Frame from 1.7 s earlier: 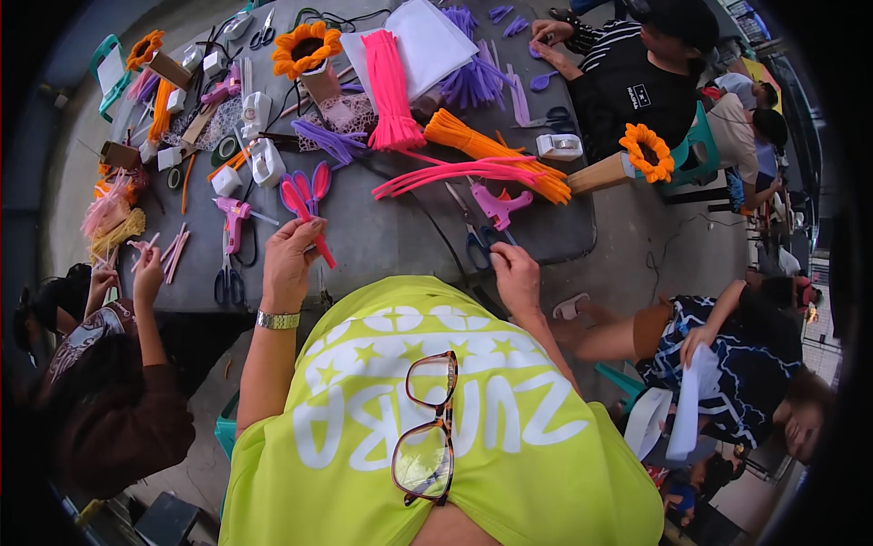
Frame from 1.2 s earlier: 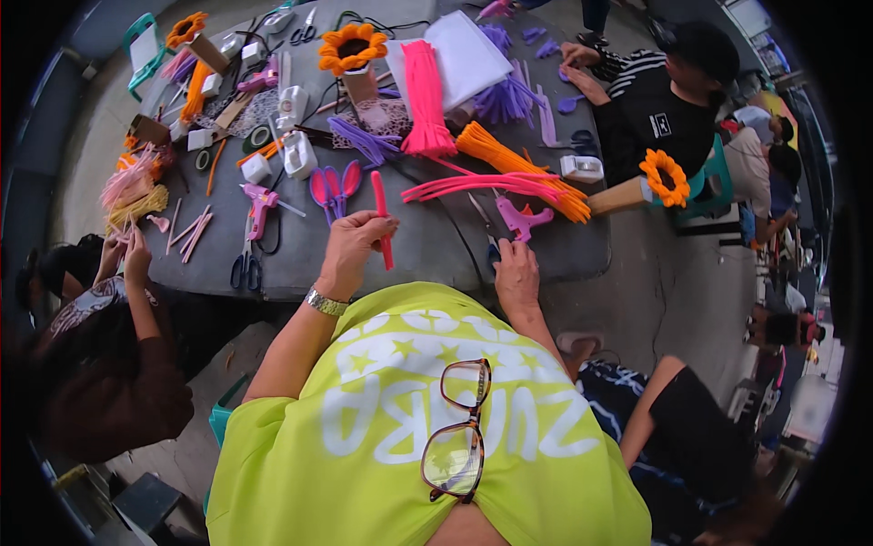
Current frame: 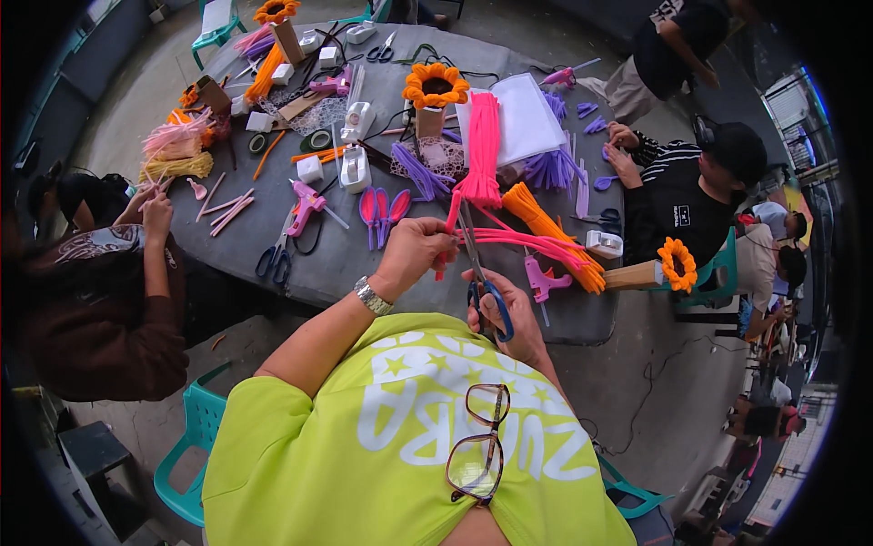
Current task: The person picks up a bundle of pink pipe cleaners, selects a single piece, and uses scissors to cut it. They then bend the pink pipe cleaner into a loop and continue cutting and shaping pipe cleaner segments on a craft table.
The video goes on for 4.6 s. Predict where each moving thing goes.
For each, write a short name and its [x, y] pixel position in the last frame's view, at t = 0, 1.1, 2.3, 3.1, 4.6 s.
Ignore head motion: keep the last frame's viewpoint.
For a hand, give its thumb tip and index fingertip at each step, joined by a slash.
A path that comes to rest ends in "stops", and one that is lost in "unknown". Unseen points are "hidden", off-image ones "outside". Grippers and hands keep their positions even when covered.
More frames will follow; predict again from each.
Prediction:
blue-handled scissors: [479, 277] [503, 293] [521, 293] [521, 284] [531, 300]
pink pipe cleaner: [447, 235] [432, 261] [447, 278] stops
pink pipe cleaner: hidden hidden hidden [534, 232] [515, 188]
left hand: [453, 239]/[458, 238] [436, 264]/[436, 266] [445, 247]/[439, 238] [491, 221]/[490, 218] [472, 218]/[473, 218]
right hand: [479, 295]/[467, 276] [500, 319]/[514, 296] [510, 317]/[524, 299] [511, 311]/[521, 293] [544, 226]/[542, 225]

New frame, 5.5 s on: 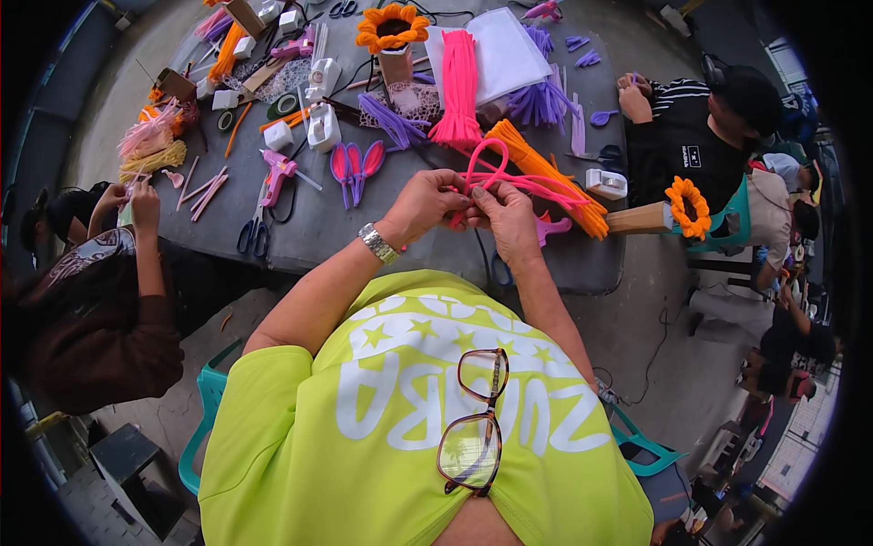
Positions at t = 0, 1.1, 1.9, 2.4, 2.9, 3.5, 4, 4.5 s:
blue-handled scissors: [499, 268] [499, 268] [499, 268] [499, 268] [499, 268] [503, 239] [485, 224] [467, 216]
pink pipe cleaner: [487, 164] [477, 236] [477, 229] [471, 239] [433, 199] [437, 199] [444, 187] [455, 194]
left hand: [470, 198]/[471, 194] [447, 262]/[451, 254] [462, 252]/[464, 255] [466, 255]/[466, 259] [437, 197]/[440, 202] [440, 199]/[443, 201] [448, 191]/[451, 194] [456, 203]/[460, 205]
right hand: [477, 188]/[472, 187] [507, 215]/[496, 216] [505, 205]/[501, 198] [497, 201]/[497, 193] [515, 240]/[520, 227] [515, 275]/[519, 250] [499, 264]/[492, 235] [495, 235]/[471, 225]

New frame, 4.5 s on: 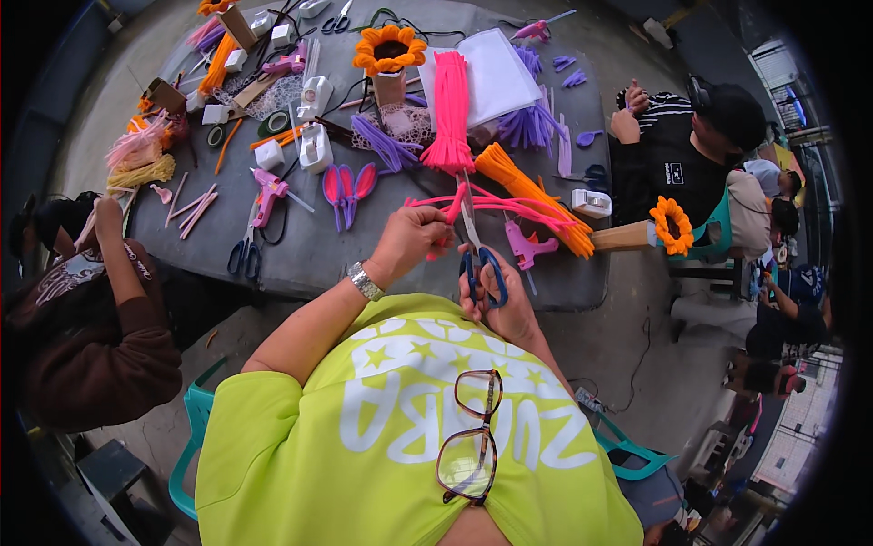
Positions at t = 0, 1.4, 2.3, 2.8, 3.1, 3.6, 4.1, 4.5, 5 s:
blue-handled scissors: [476, 251] [537, 278] [494, 268] [500, 275] stops
pink pipe cleaner: [449, 218] [407, 240] [415, 228] stops
pink pipe cleaner: hidden hidden hidden [505, 197] [485, 196] [485, 181] [460, 182] [465, 217] [465, 226]
left hand: [449, 227]/[452, 228] [405, 237]/[399, 235] [469, 182]/[467, 180] [469, 198]/[472, 195] [461, 198]/[466, 194] [441, 197]/[442, 191] [415, 205]/[413, 192] [450, 248]/[454, 253] [457, 265]/[459, 269]
right hand: [490, 260]/[465, 250] [517, 292]/[533, 272] [499, 293]/[507, 272] [520, 215]/[530, 182] [520, 213]/[516, 205] [539, 191]/[538, 182] [502, 194]/[505, 186] [486, 200]/[482, 195] [482, 216]/[490, 207]

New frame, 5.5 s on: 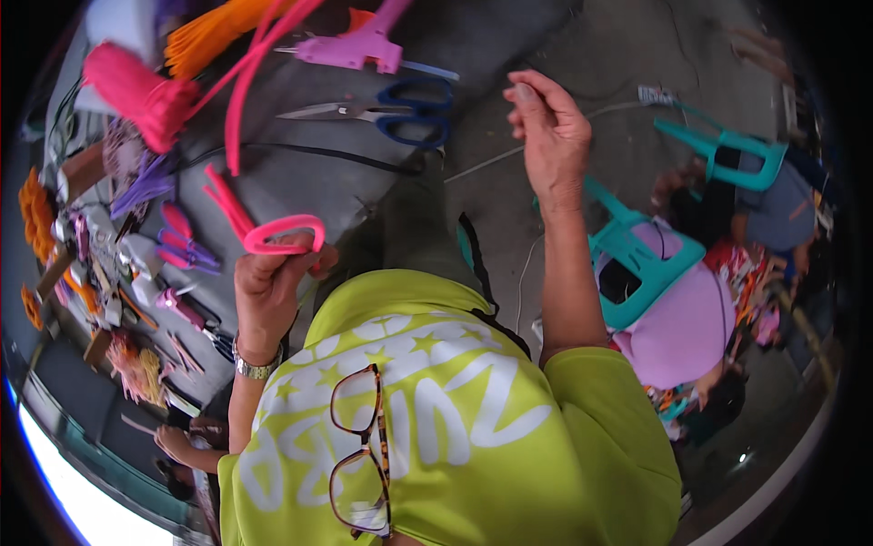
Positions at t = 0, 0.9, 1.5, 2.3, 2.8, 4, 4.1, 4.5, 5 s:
pink pipe cleaner: [285, 235] [369, 323] [340, 278] [374, 251] [381, 234] [402, 244] [398, 250] [373, 245] [364, 226]
teal plastic chair: hidden [440, 318] [459, 237] [478, 250] hidden hidden hidden hidden hidden
left hand: [309, 251]/[319, 244] [355, 291]/[363, 273] [342, 271]/[344, 259] [351, 258]/[354, 244] [358, 247]/[359, 236] [378, 266]/[377, 262] [387, 276]/[386, 274] [367, 253]/[364, 249] [347, 231]/[345, 225]
right hand: [512, 93]/[506, 83] [430, 313]/[434, 296] [424, 251]/[427, 243] [433, 206]/[431, 198] [440, 169]/[441, 165] [472, 164]/[473, 159] [472, 163]/[473, 158] [490, 161]/[492, 157] [492, 174]/[496, 172]

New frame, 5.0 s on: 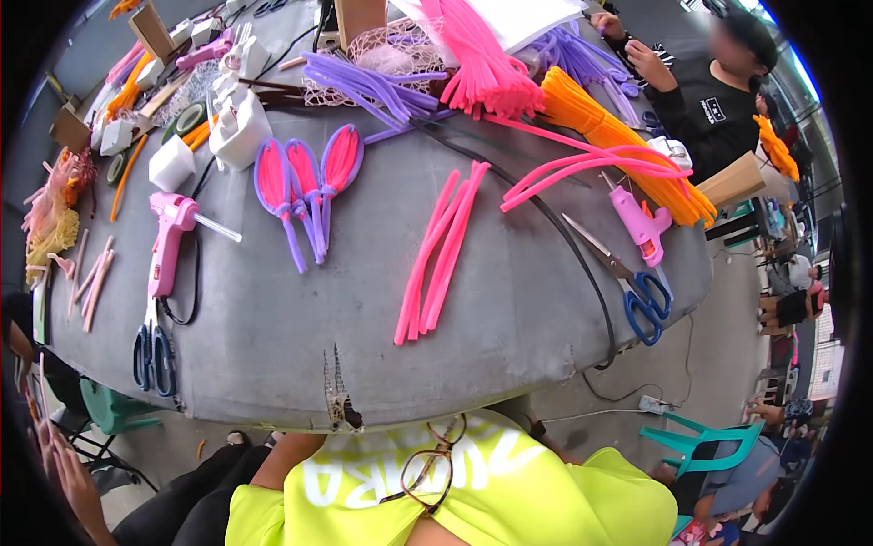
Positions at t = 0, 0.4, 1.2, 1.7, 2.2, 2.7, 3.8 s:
pink pipe cleaner: [415, 401] [406, 385] [508, 398] [511, 419] [500, 419] [484, 421] [481, 408]
left hand: [377, 393]/[379, 385] [389, 393]/[390, 383] [488, 441]/[492, 437] [476, 443]/[477, 440] [483, 448]/[478, 446] [473, 449]/[469, 446] [452, 429]/[456, 422]
right hand: [510, 430]/[511, 429] [504, 426]/[506, 425] [623, 399]/[610, 361] [551, 395]/[537, 402] [545, 382]/[526, 385] [516, 397]/[500, 384] [521, 396]/[514, 397]

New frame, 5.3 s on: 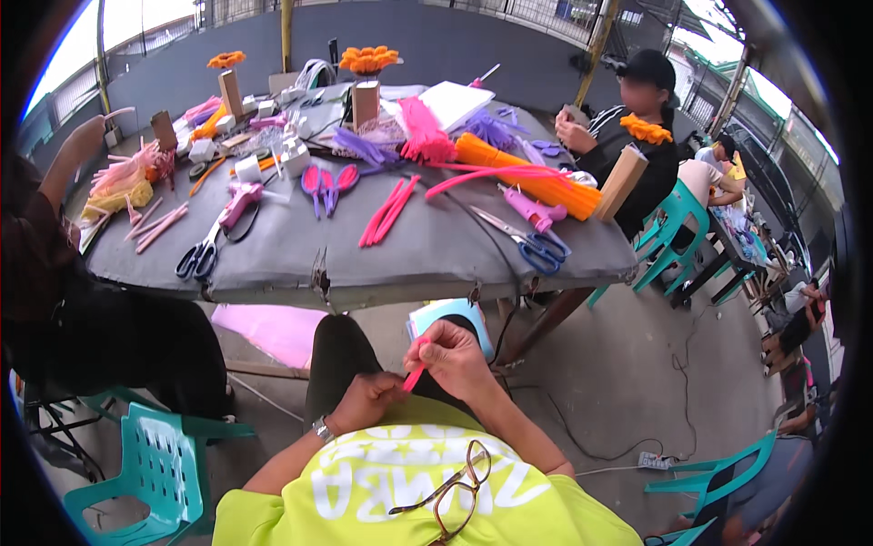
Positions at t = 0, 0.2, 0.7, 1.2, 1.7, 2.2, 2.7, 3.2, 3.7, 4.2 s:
blue-handled scissors: [524, 240] [524, 240] [524, 240] [526, 238] [546, 249] [432, 361] [423, 370] [417, 349] stops
pink pipe cleaner: [416, 369] [417, 371] [417, 365] [401, 348] [386, 324] [381, 316] [380, 316] [401, 324] stops
left hand: [402, 395]/[405, 391] [407, 395]/[414, 384] [430, 356]/[437, 354] [409, 339]/[411, 336] [388, 334]/[387, 329] [384, 327]/[386, 324] [378, 319]/[385, 315] [400, 335]/[405, 335] stops
right hand: [427, 347]/[427, 346] [416, 351]/[419, 348] [431, 339]/[433, 339] [549, 254]/[548, 243] [554, 265]/[555, 236] [437, 390]/[417, 360] [433, 395]/[412, 379] [429, 376]/[401, 353] [439, 372]/[400, 358] [435, 390]/[399, 362]

